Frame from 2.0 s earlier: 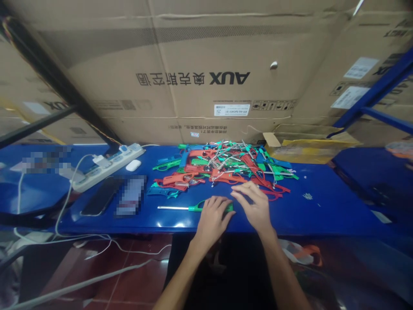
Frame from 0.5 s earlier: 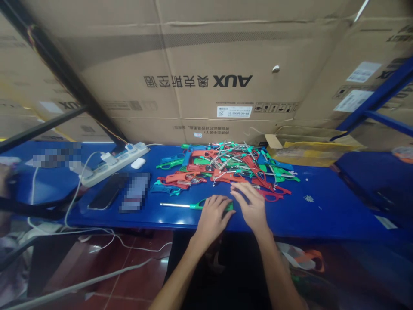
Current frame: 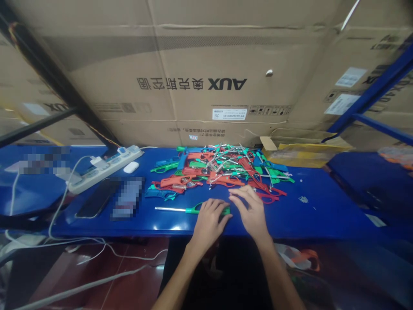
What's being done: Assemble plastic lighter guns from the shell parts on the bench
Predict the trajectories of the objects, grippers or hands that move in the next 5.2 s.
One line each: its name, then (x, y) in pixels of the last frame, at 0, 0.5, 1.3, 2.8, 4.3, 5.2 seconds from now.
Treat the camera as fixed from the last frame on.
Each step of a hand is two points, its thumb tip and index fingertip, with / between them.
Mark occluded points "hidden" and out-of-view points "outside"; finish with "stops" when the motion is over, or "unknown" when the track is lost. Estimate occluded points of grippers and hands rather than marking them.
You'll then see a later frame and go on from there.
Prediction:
green lighter gun with metal barrel: (197, 209) (197, 209) (197, 209) (197, 209) (197, 209) (229, 195)
left hand: (231, 215)/(231, 206) (232, 215)/(231, 206) (232, 215)/(230, 205) (230, 213)/(228, 205) (229, 216)/(224, 197) (154, 199)/(159, 196)
right hand: (233, 196)/(230, 190) (238, 202)/(230, 200) (235, 195)/(236, 193) (230, 199)/(222, 193) (240, 207)/(231, 201) (236, 210)/(230, 208)

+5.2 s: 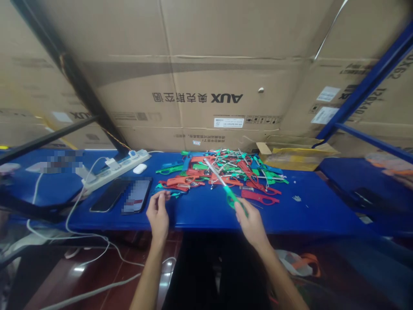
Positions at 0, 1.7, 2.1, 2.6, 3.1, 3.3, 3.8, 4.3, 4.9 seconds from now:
green lighter gun with metal barrel: (228, 191) (301, 146) hidden hidden hidden hidden hidden hidden hidden
left hand: (162, 193)/(166, 192) (180, 194)/(181, 192) (181, 195)/(181, 189) (183, 195)/(184, 193) (184, 195)/(187, 195) (185, 195)/(188, 196) (187, 197)/(190, 197) (193, 179)/(193, 173) (192, 173)/(194, 174)
right hand: (234, 202)/(229, 203) (318, 131)/(317, 136) (271, 189)/(272, 179) (277, 124)/(277, 123) (269, 124)/(270, 122) (263, 129)/(263, 130) (249, 200)/(246, 200) (244, 202)/(242, 198) (246, 199)/(246, 197)

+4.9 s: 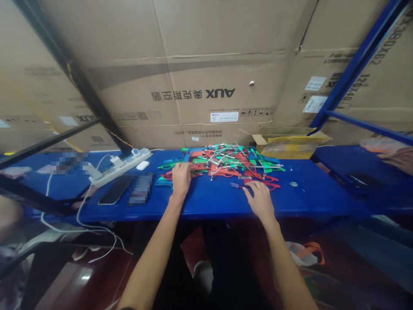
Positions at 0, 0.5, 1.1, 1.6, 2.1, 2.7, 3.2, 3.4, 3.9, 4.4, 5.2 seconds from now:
red plastic lighter shell half: (187, 175) (219, 189) (224, 191) (224, 191) (224, 191) (224, 191) (225, 195) (225, 196) (226, 193) (225, 192) (223, 189)
metal nozzle tube with white wires: hidden hidden hidden hidden (202, 169) (199, 183) (196, 194) (199, 194) (200, 198) (202, 202) (196, 187)
left hand: (192, 165)/(194, 166) (204, 176)/(200, 174) (231, 166)/(232, 165) (222, 157)/(223, 157) (211, 171)/(213, 173) (212, 187)/(209, 178) (209, 192)/(211, 188) (210, 191)/(213, 188) (211, 195)/(215, 190) (210, 199)/(212, 196) (205, 186)/(208, 185)
right hand: (244, 186)/(244, 185) (243, 187)/(246, 182) (243, 188)/(243, 180) (254, 183)/(256, 176) (217, 186)/(213, 182) (217, 187)/(212, 187) (228, 191)/(225, 183) (224, 195)/(223, 186) (229, 190)/(228, 189) (226, 193)/(226, 192) (223, 191)/(223, 191)

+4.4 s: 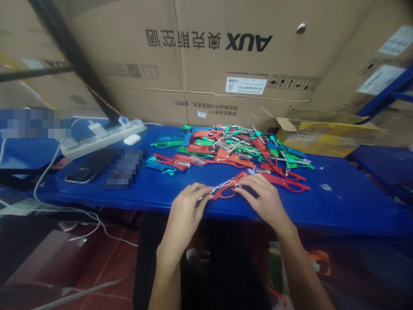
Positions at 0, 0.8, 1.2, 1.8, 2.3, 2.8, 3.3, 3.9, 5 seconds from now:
metal nozzle tube with white wires: (201, 196) (196, 176) (195, 176) (195, 179) (195, 180) (195, 181) (195, 181) (195, 180) (198, 181)
left hand: (213, 194)/(217, 189) (208, 175)/(212, 175) (208, 177)/(212, 177) (209, 179)/(211, 180) (209, 181)/(211, 181) (208, 181)/(211, 181) (208, 181)/(210, 181) (208, 181)/(211, 182) (217, 181)/(215, 180)
right hand: (237, 188)/(236, 187) (232, 185)/(231, 185) (235, 180)/(233, 181) (234, 181)/(232, 181) (235, 182)/(230, 183) (234, 183)/(229, 183) (233, 186)/(228, 179) (235, 189)/(231, 181) (229, 192)/(225, 182)

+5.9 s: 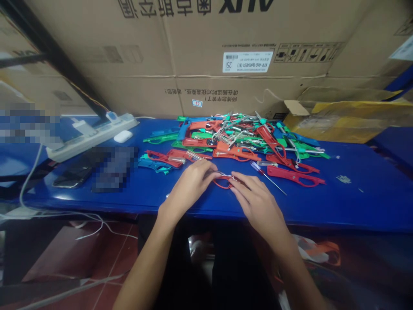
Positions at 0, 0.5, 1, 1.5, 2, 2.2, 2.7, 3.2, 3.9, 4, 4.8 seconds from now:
left hand: (219, 173)/(217, 174) (217, 170)/(215, 172) (221, 173)/(218, 175) (220, 174)/(218, 176) (218, 176)/(217, 178) (220, 178)/(217, 179) (220, 182)/(222, 181) (220, 180)/(220, 180) (207, 185)/(209, 183) (205, 185)/(209, 183) (209, 184)/(212, 185)

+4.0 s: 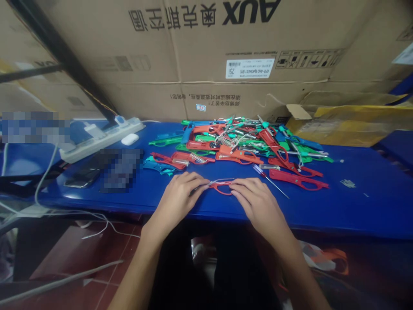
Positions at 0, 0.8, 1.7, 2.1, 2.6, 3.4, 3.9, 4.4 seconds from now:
red plastic lighter shell half: (232, 188) (236, 187) (240, 189) (241, 189) (243, 188) (244, 188) (243, 186) (242, 185)
small green plastic trigger: hidden hidden hidden hidden hidden (261, 166) (247, 184) (230, 183)
left hand: (208, 186)/(212, 185) (212, 186)/(214, 187) (227, 179)/(227, 183) (228, 181)/(225, 176) (257, 151)/(253, 152) (267, 166)/(257, 174) (241, 183)/(244, 187) (225, 181)/(226, 182)
right hand: (234, 193)/(227, 188) (232, 192)/(230, 188) (235, 189)/(232, 187) (235, 190)/(232, 188) (237, 188)/(233, 185) (270, 177)/(279, 153) (245, 190)/(248, 169) (245, 190)/(239, 189)

